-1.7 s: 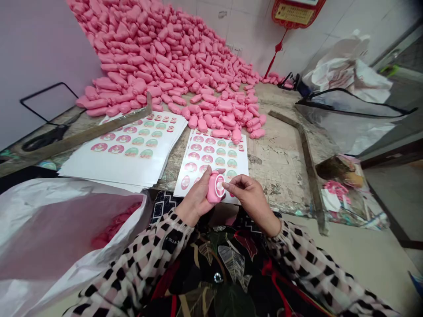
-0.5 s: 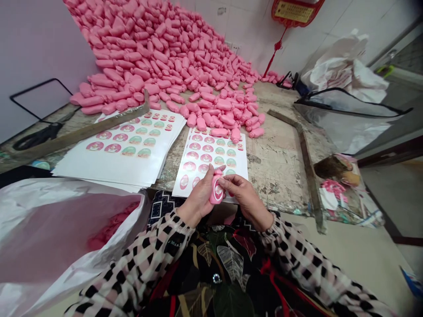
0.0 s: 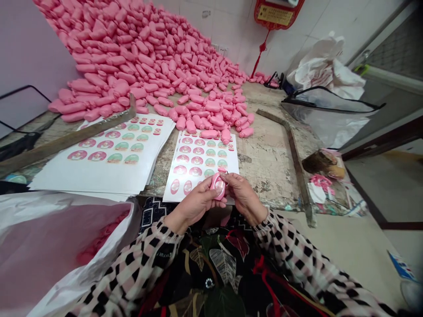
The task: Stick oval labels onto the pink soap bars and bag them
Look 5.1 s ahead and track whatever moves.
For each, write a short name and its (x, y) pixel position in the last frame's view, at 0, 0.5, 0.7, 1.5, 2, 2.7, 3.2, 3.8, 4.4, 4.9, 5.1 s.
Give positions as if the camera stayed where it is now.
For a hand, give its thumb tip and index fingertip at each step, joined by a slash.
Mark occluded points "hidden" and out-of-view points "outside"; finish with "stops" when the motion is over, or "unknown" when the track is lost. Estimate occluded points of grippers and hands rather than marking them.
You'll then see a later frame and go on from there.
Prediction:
pink soap bar: (217, 187) (213, 187) (197, 194) hidden hidden hidden hidden hidden hidden hidden hidden
pink soap bar: (225, 136) (225, 136) (225, 136) (223, 139) (204, 223) (218, 211) (218, 210) (210, 202) (201, 191) stops
pink oval label: (219, 187) (213, 188) (197, 195) hidden hidden hidden hidden hidden hidden hidden hidden
pink oval label: hidden hidden hidden (223, 190) (223, 190) (223, 190) (223, 190) (224, 188) (209, 188) (205, 190) (205, 190)
left hand: (224, 191)/(226, 179) (214, 182)/(219, 181) (198, 183)/(205, 182) unknown
right hand: (222, 174)/(225, 181) (216, 185)/(217, 183) (204, 205)/(205, 187) (226, 144)/(229, 143) (232, 201)/(224, 195) (233, 188)/(233, 189) (232, 189)/(231, 191) (229, 185)/(233, 189) (217, 184)/(222, 187) (211, 187)/(216, 190) (211, 187)/(215, 190)

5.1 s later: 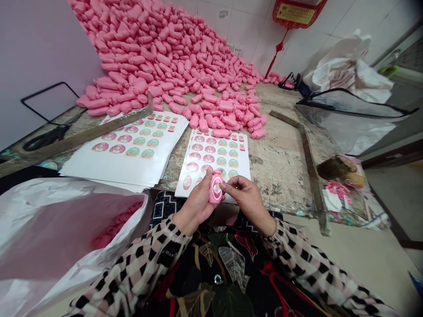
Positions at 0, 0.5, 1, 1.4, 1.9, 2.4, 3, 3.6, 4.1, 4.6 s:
pink soap bar: (215, 188) (218, 190) (222, 189) (221, 197) hidden hidden hidden hidden hidden hidden
pink soap bar: (221, 133) (221, 133) (221, 133) (221, 133) (221, 133) (218, 137) (212, 204) (212, 193) (217, 210) (220, 208)
pink oval label: (217, 188) (218, 191) (222, 191) (223, 197) hidden hidden hidden hidden hidden hidden
left hand: (209, 169)/(222, 172) (213, 171)/(225, 173) (231, 203)/(231, 179) (228, 203)/(232, 186) unknown
right hand: (223, 185)/(227, 188) (222, 184)/(226, 182) (225, 183)/(227, 188) (227, 183)/(227, 189) (239, 143)/(237, 142) (221, 149)/(220, 144) (225, 197)/(221, 198) (239, 180)/(237, 180) (231, 183)/(231, 184) (232, 187)/(230, 189)

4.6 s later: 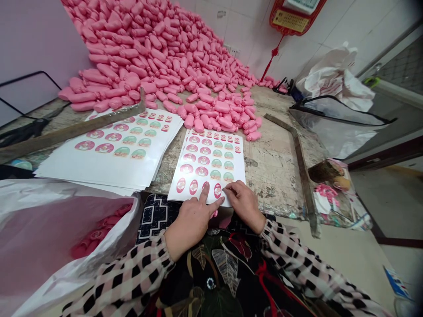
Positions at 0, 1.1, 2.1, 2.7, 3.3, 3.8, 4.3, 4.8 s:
pink soap bar: (214, 212) (203, 186) (209, 180) (217, 186) (214, 187) hidden hidden hidden
pink oval label: (217, 190) (219, 177) (211, 180) (217, 187) (215, 188) hidden hidden hidden
left hand: (210, 213)/(221, 198) (198, 163)/(213, 172) (200, 157)/(220, 163) (219, 171)/(226, 175) (220, 206)/(223, 183) unknown
right hand: (227, 190)/(225, 192) (227, 174)/(231, 177) (220, 179)/(223, 181) (218, 172)/(223, 180) (220, 174)/(220, 183) (222, 144)/(224, 146) (222, 127)/(222, 125) (203, 215)/(199, 214)

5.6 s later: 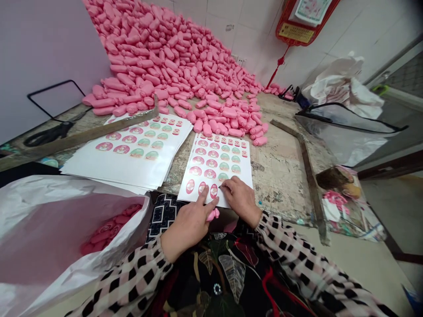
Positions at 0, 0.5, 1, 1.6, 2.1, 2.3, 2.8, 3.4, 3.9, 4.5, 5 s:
pink soap bar: (212, 214) (211, 212) (211, 214) (205, 197) (211, 195) (212, 194) (211, 197) (216, 203) hidden hidden hidden
pink soap bar: (207, 129) (207, 129) (207, 129) (207, 129) (207, 129) (207, 129) (207, 129) (207, 129) (207, 129) (208, 133) (183, 197)
pink oval label: (213, 190) (213, 190) (214, 189) (212, 193) (213, 196) (212, 196) (212, 196) (218, 205) hidden hidden hidden
left hand: (206, 216)/(218, 200) (209, 216)/(220, 198) (211, 215)/(222, 198) (198, 176)/(215, 186) (203, 174)/(221, 184) (203, 174)/(221, 184) (218, 210)/(221, 187) (223, 223)/(223, 188) unknown
right hand: (223, 187)/(223, 188) (222, 188)/(222, 192) (219, 184)/(222, 189) (220, 189)/(225, 190) (220, 193)/(224, 195) (219, 193)/(224, 194) (230, 187)/(231, 189) (217, 192)/(217, 197) (213, 150)/(215, 151) (210, 135)/(212, 136) (217, 199)/(213, 198)

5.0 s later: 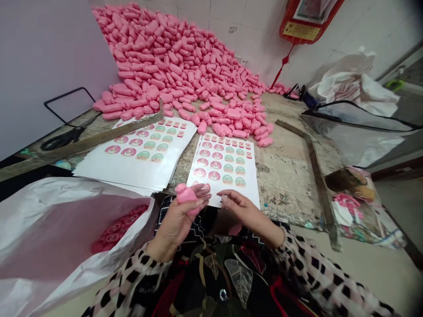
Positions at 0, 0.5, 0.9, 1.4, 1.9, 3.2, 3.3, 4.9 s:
pink soap bar: (187, 199) (205, 212) (207, 215) (207, 214) (203, 214) (205, 195) (204, 198) hidden
pink soap bar: (202, 128) (202, 128) (202, 128) (202, 128) (202, 128) (202, 128) (202, 128) (213, 127)
pink oval label: (206, 190) (206, 190) (206, 190) (206, 191) (211, 179) (207, 198) (205, 198) hidden
left hand: (205, 202)/(206, 188) (206, 215)/(210, 197) (205, 217)/(213, 200) (207, 215)/(215, 197) (205, 216)/(211, 199) (210, 188)/(216, 188) (216, 200)/(215, 190) (175, 193)/(177, 184)
right hand: (221, 201)/(217, 200) (217, 186)/(217, 187) (216, 188)/(216, 189) (211, 189)/(215, 192) (216, 176)/(222, 179) (216, 193)/(219, 196) (220, 190)/(223, 192) (211, 127)/(216, 121)

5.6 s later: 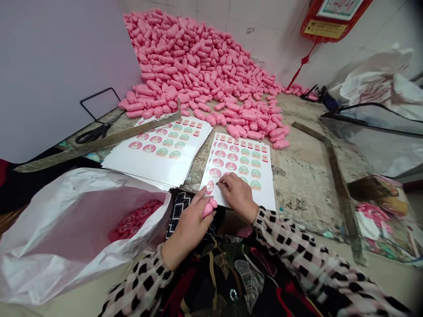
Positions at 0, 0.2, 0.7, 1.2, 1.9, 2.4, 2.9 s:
pink soap bar: (210, 207) (212, 209) (212, 209) (213, 208) (212, 208) (191, 204) (207, 199)
pink oval label: (210, 187) (210, 187) (210, 187) (210, 187) (211, 185) (215, 176) (211, 194)
left hand: (214, 212)/(217, 200) (213, 213)/(217, 196) (212, 213)/(217, 196) (212, 213)/(218, 194) (211, 214)/(219, 194) (204, 201)/(201, 188) (200, 177)/(218, 183)
right hand: (221, 183)/(220, 183) (220, 183)/(220, 185) (219, 183)/(220, 185) (218, 187)/(218, 189) (215, 179)/(219, 183) (222, 173)/(225, 177) (218, 191)/(222, 192)

